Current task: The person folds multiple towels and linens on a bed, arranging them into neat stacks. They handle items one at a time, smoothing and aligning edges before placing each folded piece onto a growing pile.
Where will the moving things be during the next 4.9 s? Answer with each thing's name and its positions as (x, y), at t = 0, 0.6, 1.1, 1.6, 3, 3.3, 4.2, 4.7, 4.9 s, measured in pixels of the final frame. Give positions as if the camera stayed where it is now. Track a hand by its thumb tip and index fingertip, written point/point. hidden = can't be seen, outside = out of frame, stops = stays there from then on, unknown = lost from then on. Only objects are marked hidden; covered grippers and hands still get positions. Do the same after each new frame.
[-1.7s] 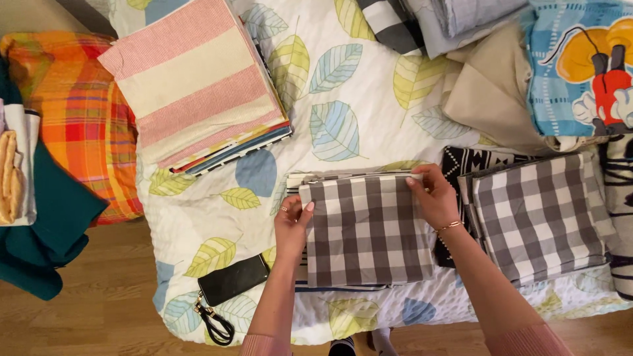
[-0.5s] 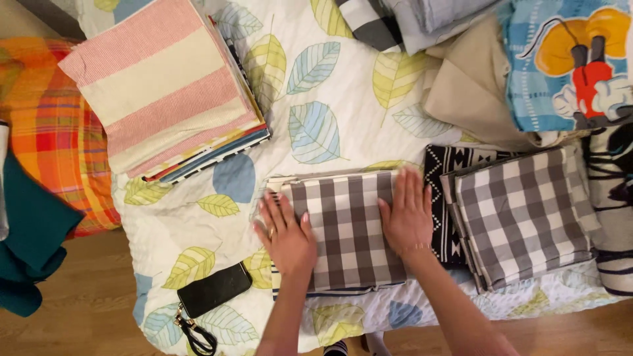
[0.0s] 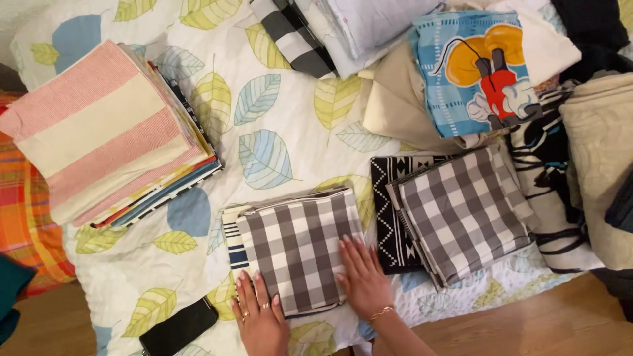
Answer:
gray and white checkered cloth: (305, 253) (301, 260) (306, 141) (288, 132) stops
gray and white checkered cloth: (463, 213) (463, 213) (463, 213) (463, 205) (328, 293) (329, 292) (327, 256) (307, 244) (311, 253)
left hand: (274, 298)/(255, 276) (270, 291)/(262, 287) (259, 176)/(241, 153) (278, 226)/(273, 221) (302, 302)/(296, 283) (304, 275)/(299, 258) (212, 280)/(198, 275) outside unknown
right hand: (336, 274)/(342, 244) (357, 276)/(370, 288) (376, 164)/(385, 171) (411, 224)/(419, 214) (364, 272)/(370, 256) (360, 264)/(363, 260) (421, 214)/(430, 210) (444, 323)/(424, 326) unknown

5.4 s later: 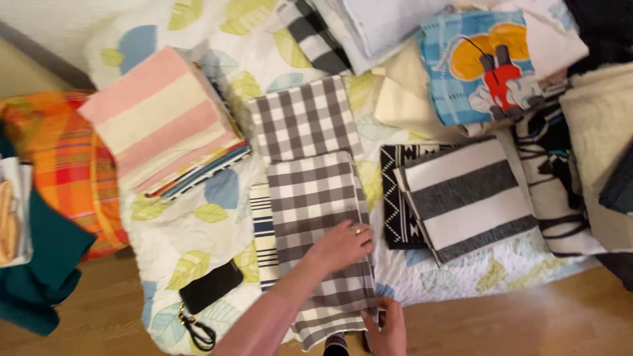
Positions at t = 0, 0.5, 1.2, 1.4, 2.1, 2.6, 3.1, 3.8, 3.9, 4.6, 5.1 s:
gray and white checkered cloth: (321, 242) (313, 250) (327, 244) (321, 235) (268, 255) (266, 259) (229, 225) (307, 252) (311, 255) (304, 258) (295, 257)
left hand: (353, 251)/(367, 248) (349, 241)/(357, 242) (323, 236)/(319, 229) (328, 278)/(315, 271) (184, 277)/(188, 284) (166, 306)/(170, 305) (59, 302)/(70, 311) (223, 320)/(231, 327) (228, 328)/(237, 334) (205, 266)/(203, 270) (200, 261)/(186, 265)
right hand: (365, 314)/(378, 302) (357, 311)/(366, 311) (373, 314)/(376, 305) (320, 332)/(312, 315) (351, 253)/(358, 253) (359, 260)/(356, 261) (389, 157)/(391, 174) (406, 229)/(409, 235) (410, 238)/(412, 244) (371, 184)/(376, 185) (365, 190)/(376, 186)

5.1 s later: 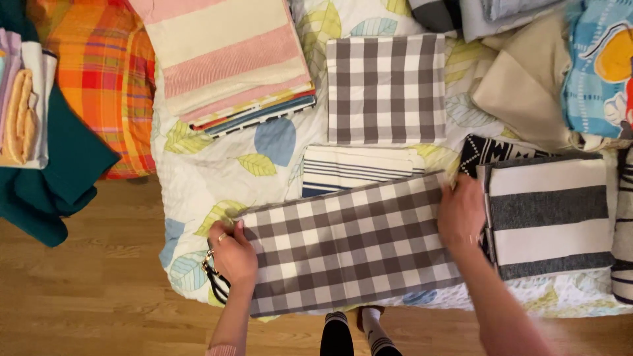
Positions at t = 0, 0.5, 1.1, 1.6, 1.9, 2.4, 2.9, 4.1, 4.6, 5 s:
gray and white checkered cloth: (348, 244) (351, 251) (425, 193) (368, 225) (368, 225) (370, 233) (374, 223) (374, 226) (363, 228) (365, 235)
left hand: (240, 223)/(224, 224) (349, 215)/(342, 201) (326, 140)/(299, 115) (323, 267)/(315, 271) (319, 268)/(314, 275) (364, 267)/(348, 241) (380, 254)/(363, 224) (344, 238)/(335, 213) (334, 210)/(308, 187) (328, 272)/(307, 265)
right hand: (443, 188)/(457, 187) (356, 298)/(358, 304) (492, 260)/(494, 234) (424, 257)/(426, 270) (423, 259)/(424, 268) (358, 202)/(365, 185) (311, 182)/(319, 178) (344, 206)/(334, 183) (389, 198)/(408, 167) (420, 277)/(427, 278)

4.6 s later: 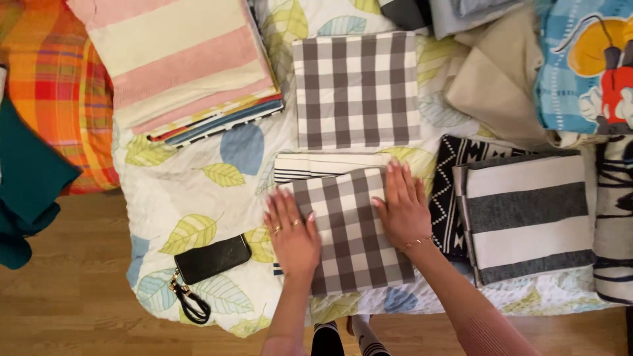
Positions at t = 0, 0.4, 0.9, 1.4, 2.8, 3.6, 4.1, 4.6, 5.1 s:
gray and white checkered cloth: (346, 231) (351, 236) (354, 235) (375, 134) (380, 98) stops
charcoal and white striped cloth: (527, 217) (527, 217) (527, 217) (527, 217) (562, 227) outside outside (482, 318) outside
left hand: (316, 213)/(288, 191) (312, 276)/(292, 269) (310, 252)/(299, 248) (317, 157)/(308, 145) (446, 227)/(444, 224) (542, 247)/(601, 262) (599, 339)/(604, 329) outside outside
right hand: (373, 198)/(391, 167) (407, 277)/(416, 278) (400, 249)/(408, 244) (435, 140)/(440, 128) (488, 204)/(509, 184) (621, 288)/(593, 277) outside outside outside

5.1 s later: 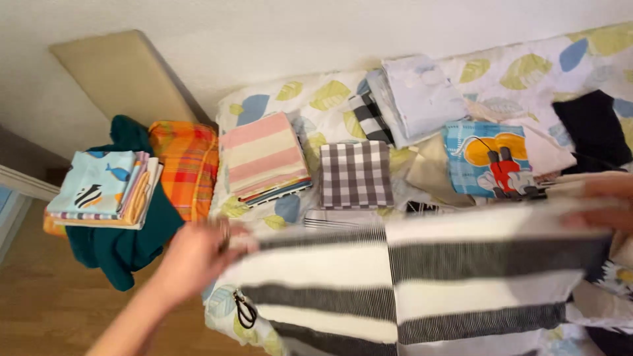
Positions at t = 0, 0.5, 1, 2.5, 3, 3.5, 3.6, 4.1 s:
charcoal and white striped cloth: (396, 282) (336, 214) (340, 239) (342, 237) (339, 233) (339, 229) (338, 230) (338, 242)
left hand: (256, 255)/(253, 242) (245, 169)/(254, 163) (260, 279)/(270, 267) (270, 213)/(261, 211) (325, 227)/(323, 212) (285, 230)/(266, 217) (299, 235)/(283, 220) (382, 285)/(371, 254)
right hand: (556, 205)/(564, 206) (437, 159)/(438, 153) (439, 265)/(430, 259) (430, 210)/(432, 208) (330, 239)/(332, 217) (397, 225)/(410, 206) (409, 222)/(425, 203) (423, 210)/(427, 204)

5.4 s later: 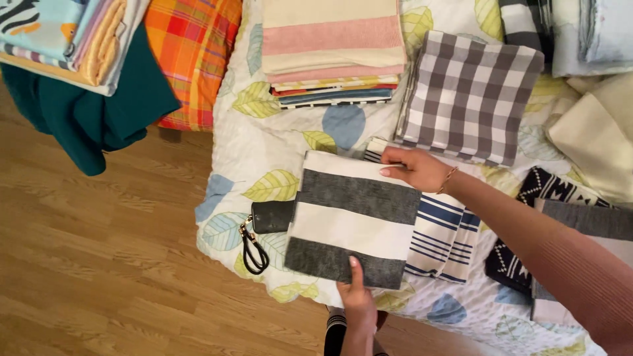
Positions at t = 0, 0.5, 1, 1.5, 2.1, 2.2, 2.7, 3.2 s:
charcoal and white striped cloth: (353, 220) (347, 215) (357, 231) (427, 196) (463, 83) (461, 84) (458, 100) (458, 100)
charcoal and pale pink striped cloth: (584, 257) (584, 257) (584, 257) (584, 257) (584, 257) (584, 257) (584, 257) outside
left hand: (352, 264)/(357, 278) (372, 260)/(358, 266) (362, 280)/(358, 285) (378, 235)/(373, 231) (408, 92)/(398, 95) (408, 94)/(400, 98) (402, 112)/(392, 111) (536, 250)/(576, 242)
right hand: (380, 172)/(387, 171) (369, 170)/(380, 165) (374, 183)/(390, 184) (493, 170)/(488, 156) (507, 114)/(510, 114) (506, 117)/(510, 117) (519, 149)/(535, 144) (614, 261)/(602, 255)

